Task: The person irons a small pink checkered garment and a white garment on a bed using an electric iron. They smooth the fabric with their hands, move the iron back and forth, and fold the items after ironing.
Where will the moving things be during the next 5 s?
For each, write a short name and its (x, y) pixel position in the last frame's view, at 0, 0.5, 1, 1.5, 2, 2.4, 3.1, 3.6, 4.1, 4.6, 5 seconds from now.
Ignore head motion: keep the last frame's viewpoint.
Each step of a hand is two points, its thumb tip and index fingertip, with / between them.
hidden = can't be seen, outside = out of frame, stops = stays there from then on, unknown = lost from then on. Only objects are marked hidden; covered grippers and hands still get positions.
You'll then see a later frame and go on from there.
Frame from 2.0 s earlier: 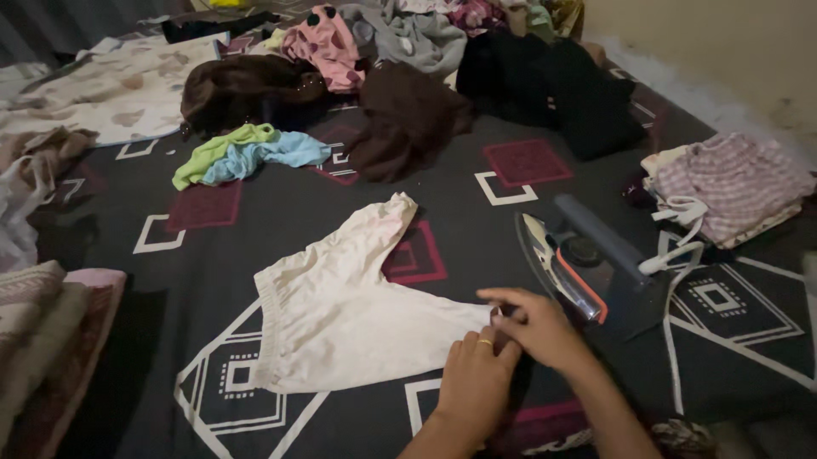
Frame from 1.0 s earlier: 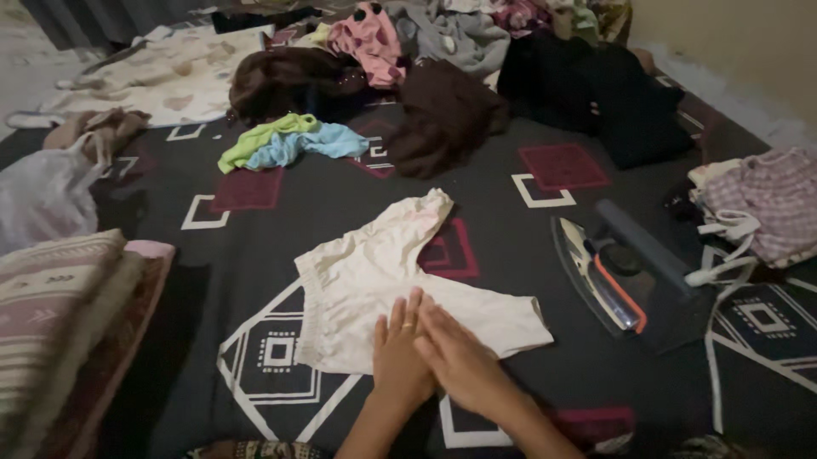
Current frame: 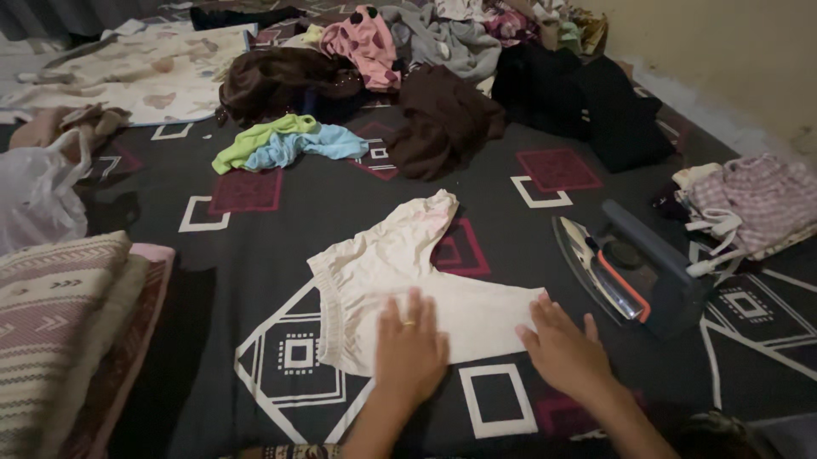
small white pants: (406, 283) (397, 288) (402, 284) (403, 285) (403, 291) (402, 291) (389, 276) (394, 301) stops
gray and orange electric iron: (628, 268) (628, 268) (628, 268) (619, 273) (556, 256) (484, 336) (426, 322) (518, 314) (484, 344) (457, 356) (505, 324)
left hand: (445, 335)/(427, 297) (550, 338)/(550, 318) (495, 333)/(490, 301) (581, 354)/(571, 313) (328, 337)/(313, 341) (333, 349)/(316, 347) (322, 350)/(314, 359) (296, 346)/(292, 348) (292, 342)/(294, 341) stops
right hand: (524, 336)/(537, 305) (552, 321)/(554, 295) (528, 334)/(522, 310) (601, 235)/(630, 228) (536, 229)/(575, 228) (446, 329)/(488, 305) (380, 281)/(424, 289) (486, 278)/(516, 265) (455, 321)/(483, 299) (424, 342)/(455, 319) (473, 294)/(510, 279)

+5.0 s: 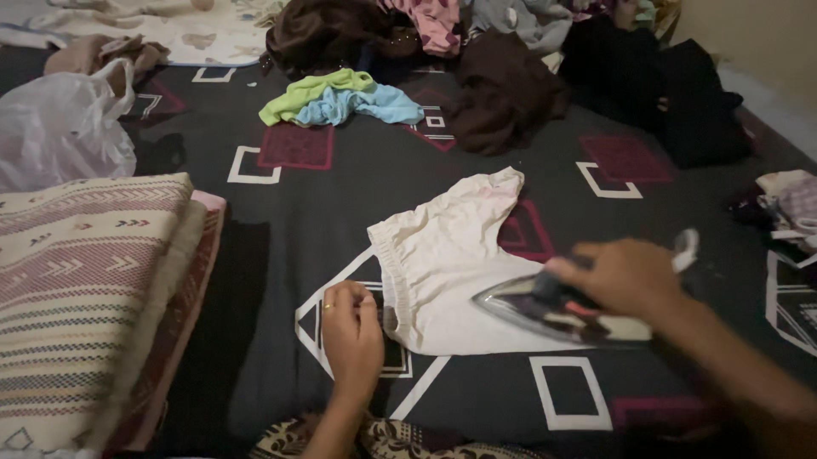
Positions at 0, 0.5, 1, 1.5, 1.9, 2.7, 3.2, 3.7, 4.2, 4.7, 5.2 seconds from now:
small white pants: (472, 265) (457, 236) (471, 261) (473, 259) (473, 259) (459, 243) (472, 260) stops
gray and orange electric iron: (572, 306) (486, 299) (603, 300) (533, 320) (636, 312) (497, 296) (587, 310) (531, 341) (606, 304) (534, 289) (599, 303)
left hand: (367, 299)/(367, 299) (374, 297)/(368, 300) (391, 308)/(382, 313) (390, 309)/(382, 315) (395, 298)/(382, 308) (386, 302)/(374, 310) stops
right hand: (553, 271)/(584, 261) (450, 260)/(492, 259) (590, 258)/(615, 254) (502, 280)/(539, 286) (624, 270)/(652, 272) (475, 276)/(500, 255) (568, 288)/(591, 272) (507, 317)/(545, 313) (587, 260)/(617, 266) (499, 245)/(534, 255) (580, 265)/(606, 262)

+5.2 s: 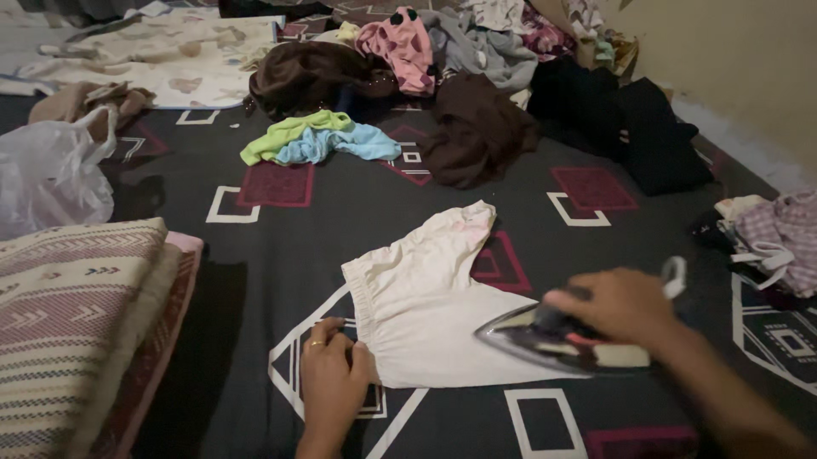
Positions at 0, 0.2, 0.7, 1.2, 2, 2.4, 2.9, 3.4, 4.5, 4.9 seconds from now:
small white pants: (444, 296) (444, 294) (445, 295) (429, 270) (444, 294) (443, 296) (450, 332) (450, 361) (455, 342) (473, 358)
gray and orange electric iron: (572, 334) (494, 360) (611, 347) (481, 324) (683, 317) (700, 317) stops
left hand: (358, 345)/(351, 354) (360, 345)/(353, 353) (361, 344)/(353, 353) (361, 343)/(352, 351) (376, 342)/(350, 351) (380, 345)/(359, 349) (369, 385)/(361, 362) (371, 358)/(358, 337) (512, 236)/(514, 222) (570, 259)/(576, 240)
right hand: (549, 298)/(577, 292) (463, 335)/(508, 338) (591, 305)/(620, 305) (443, 284)/(480, 300) (648, 263)/(688, 248) (552, 341)/(573, 326) (599, 355)/(602, 316) (559, 350)/(562, 329) (542, 268)/(544, 277) (579, 312)/(571, 276)

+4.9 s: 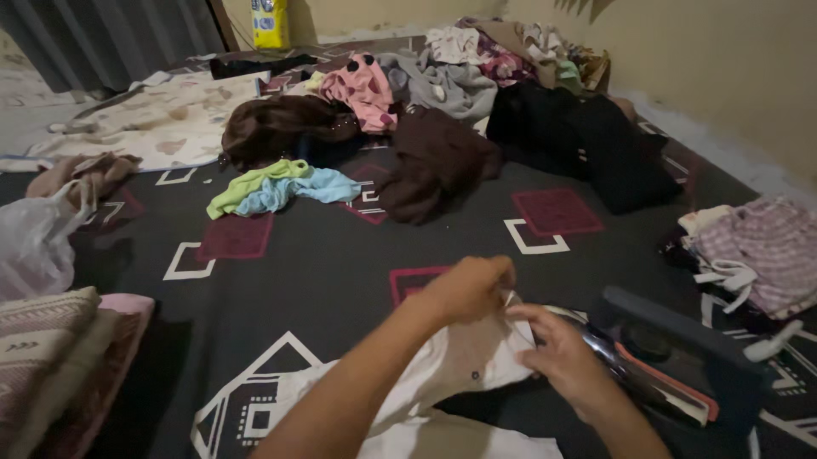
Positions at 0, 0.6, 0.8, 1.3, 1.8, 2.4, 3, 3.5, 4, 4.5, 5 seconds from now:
small white pants: (402, 414) (414, 419) (411, 429) (386, 435) (392, 428) (393, 398) (391, 436) (393, 426) (396, 421) (389, 431) (388, 414)
left hand: (503, 300)/(509, 278) (482, 325)/(469, 325) (437, 346)/(427, 342) (289, 376)/(289, 387) (289, 376)/(279, 367) outside/(426, 441) (311, 400)/(292, 373) (279, 389)/(264, 399) outside/(403, 429) outside outside/(448, 456)
right hand: (519, 357)/(513, 317) (515, 380)/(489, 327) (543, 363)/(522, 302) (547, 366)/(530, 303) (507, 372)/(491, 316) (503, 350)/(489, 302) (498, 356)/(503, 324) (501, 358)/(507, 330) (517, 376)/(502, 353) (507, 376)/(502, 361) (512, 358)/(506, 341)

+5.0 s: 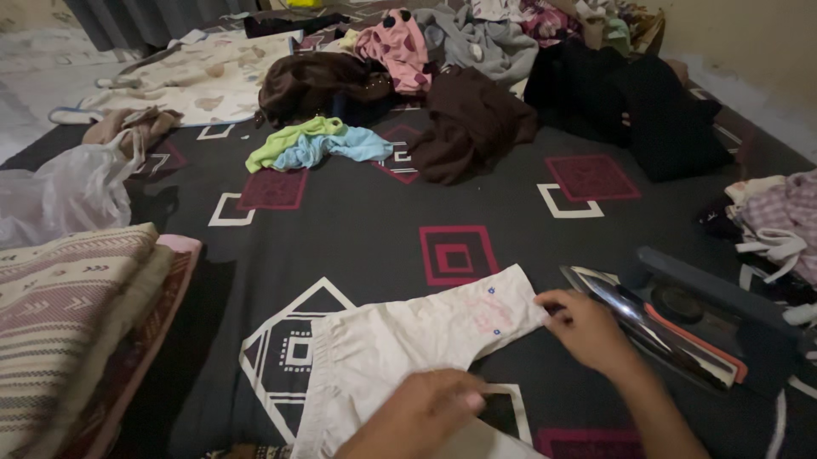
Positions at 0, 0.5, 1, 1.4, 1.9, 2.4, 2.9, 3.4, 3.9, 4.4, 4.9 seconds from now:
small white pants: (421, 360) (442, 360) (437, 366) (420, 373) (424, 382) (419, 389) (403, 389) (398, 396) (405, 389) (408, 409) (409, 384)
gray and orange electric iron: (677, 319) (677, 319) (677, 319) (677, 319) (675, 325) (571, 312) (492, 322) (415, 334) (526, 304) (427, 356) (506, 317)
left hand: (471, 411)/(479, 398) (442, 389)/(428, 338) (419, 379)/(397, 328) (376, 368)/(357, 325) (329, 342)/(304, 339) (327, 347)/(316, 341) (314, 344)/(306, 346) (297, 342)/(292, 340) (306, 338)/(299, 349) (309, 338)/(305, 340) (312, 333)/(309, 340)
right hand: (544, 318)/(539, 302) (549, 297)/(547, 297) (542, 324)/(555, 278) (446, 354)/(450, 313) (639, 253)/(682, 267) (562, 254)/(583, 280) (465, 265)/(483, 279) (378, 283)/(411, 300) (502, 249)/(518, 257) (395, 319)/(423, 327) (489, 269)/(503, 287)

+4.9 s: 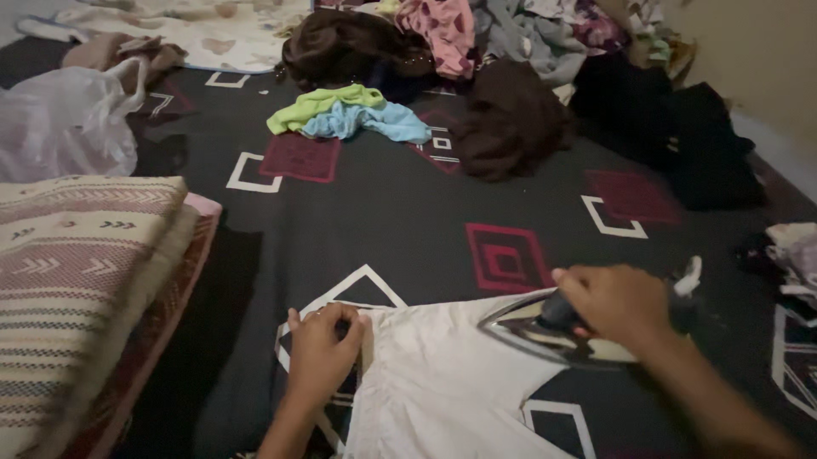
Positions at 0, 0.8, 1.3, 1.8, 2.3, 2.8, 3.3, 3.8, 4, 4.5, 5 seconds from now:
small white pants: (466, 385) (465, 384) (462, 396) (468, 392) (464, 392) (457, 395) (460, 390) (463, 385) (463, 387) (456, 412) (464, 385)
gray and orange electric iron: (577, 328) (600, 320) (471, 331) (572, 331) (543, 340) (516, 350) (487, 324) (605, 319) (563, 340) (508, 366) (604, 329)
left hand: (363, 320)/(356, 327) (354, 317)/(348, 325) (354, 318)/(346, 330) (357, 319)/(343, 327) (355, 319)/(342, 325) (354, 312)/(332, 300) stops
right hand: (562, 276)/(565, 295) (582, 257)/(587, 270) (448, 287)/(448, 271) (543, 288)/(549, 292) (516, 296)/(521, 300) (468, 344)/(504, 307) (431, 293)/(469, 270) (560, 295)/(595, 277) (525, 334)/(550, 301) (466, 366)/(485, 325) (568, 316)/(595, 284)

